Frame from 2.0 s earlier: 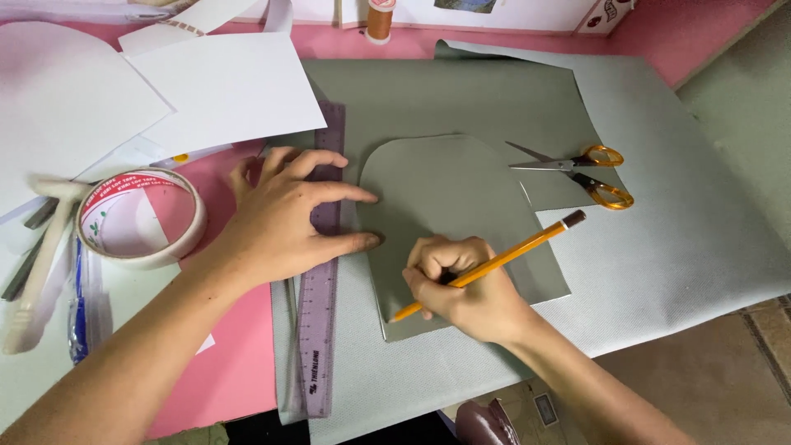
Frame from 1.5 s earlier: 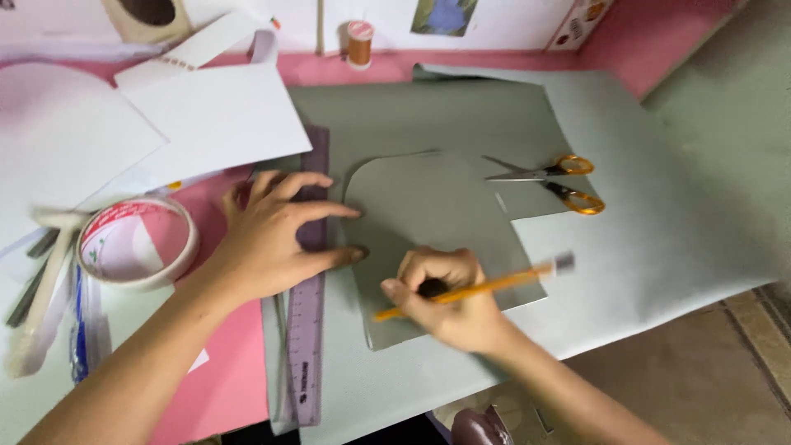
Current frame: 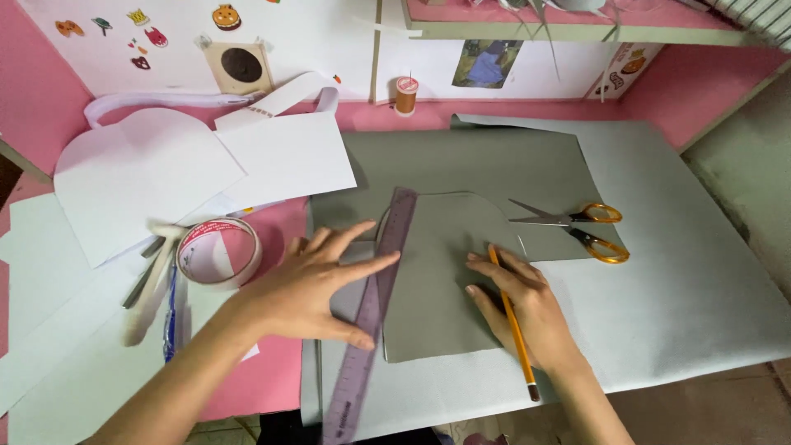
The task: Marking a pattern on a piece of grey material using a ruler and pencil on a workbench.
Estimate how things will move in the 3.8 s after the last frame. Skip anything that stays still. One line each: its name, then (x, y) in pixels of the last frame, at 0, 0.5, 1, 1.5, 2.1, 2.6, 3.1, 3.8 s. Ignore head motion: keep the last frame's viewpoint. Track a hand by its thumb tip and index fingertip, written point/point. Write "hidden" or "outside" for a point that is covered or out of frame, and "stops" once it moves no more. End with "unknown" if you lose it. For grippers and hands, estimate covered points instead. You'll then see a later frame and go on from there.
orange pencil: (514, 323) (514, 319) (511, 316) (510, 319) (516, 249) (451, 234) (448, 238) (465, 321)
left hand: (368, 351)/(399, 258) (381, 355)/(379, 256) (376, 358)/(371, 257) stops
right hand: (472, 292)/(470, 265) (472, 291)/(468, 265) (471, 291)/(469, 266) (470, 291)/(467, 266) (418, 224)/(437, 237) (387, 219)/(406, 251) (384, 222)/(407, 252) (395, 308)/(422, 333)

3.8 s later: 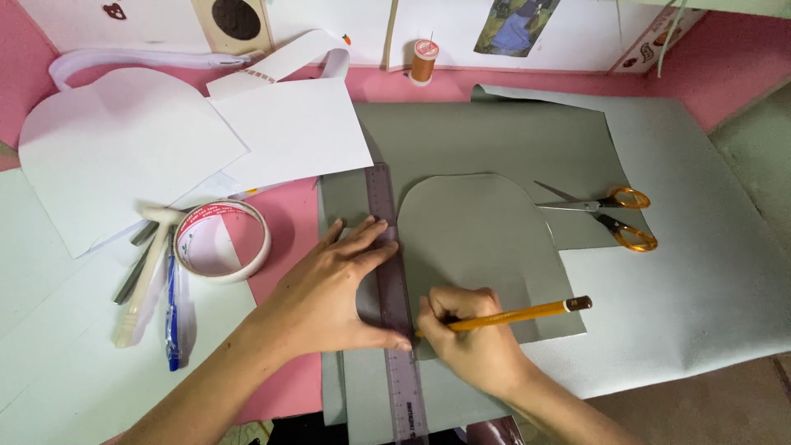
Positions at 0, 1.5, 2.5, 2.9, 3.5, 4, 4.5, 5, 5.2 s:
orange pencil: (503, 318) (513, 206) (484, 209) (486, 208) (604, 225) (603, 275) stops
translucent purple ruler: (394, 300) (359, 298) (360, 294) (363, 291) (294, 271) stops
orange-handled scissors: (596, 209) (596, 209) (596, 209) (596, 209) (596, 209) (592, 205) (617, 214) stops
cream plastic mallet: (146, 269) (146, 269) (146, 269) (146, 269) (146, 269) (146, 269) (146, 269) (146, 269) (179, 270)
blue ballpoint pen: (171, 311) (171, 311) (171, 311) (171, 311) (171, 311) (171, 311) (171, 311) (171, 311) (195, 315)
left hand: (404, 354)/(396, 247) (368, 293)/(388, 229) (379, 276)/(393, 240) (384, 274)/(397, 240) (342, 246)/(377, 215) (461, 356)/(445, 254) (236, 224)/(208, 219) (133, 268)/(132, 281) (175, 251)/(158, 236)
right hand: (424, 302)/(456, 331) (448, 193)/(474, 194) (416, 205)/(440, 230) (421, 206)/(448, 230) (573, 242)/(600, 258) (598, 226)/(586, 199) (625, 228)/(621, 206) (629, 224)/(627, 213) (620, 228)/(624, 216)

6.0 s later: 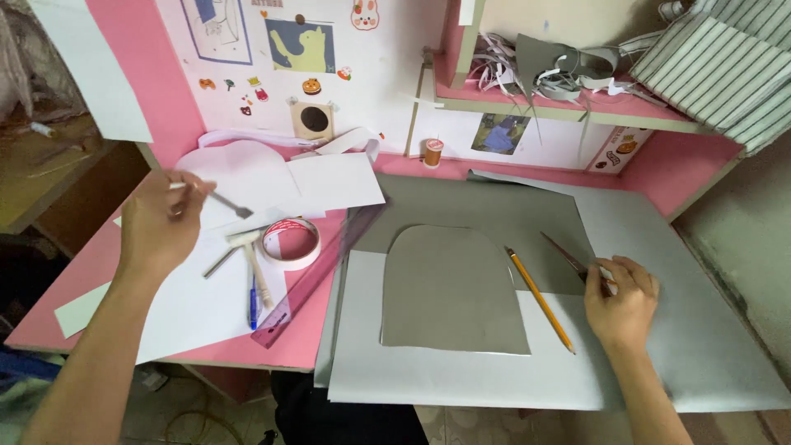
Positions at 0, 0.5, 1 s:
orange-handled scissors: (582, 271) (581, 269) (599, 285)
cream plastic mallet: (256, 266) (263, 262) (379, 245)
left hand: (194, 188)/(196, 188) (277, 278)/(249, 288) (369, 273)/(377, 261)
right hand: (597, 269)/(597, 262) (572, 281)/(565, 271) (544, 296)/(516, 288)

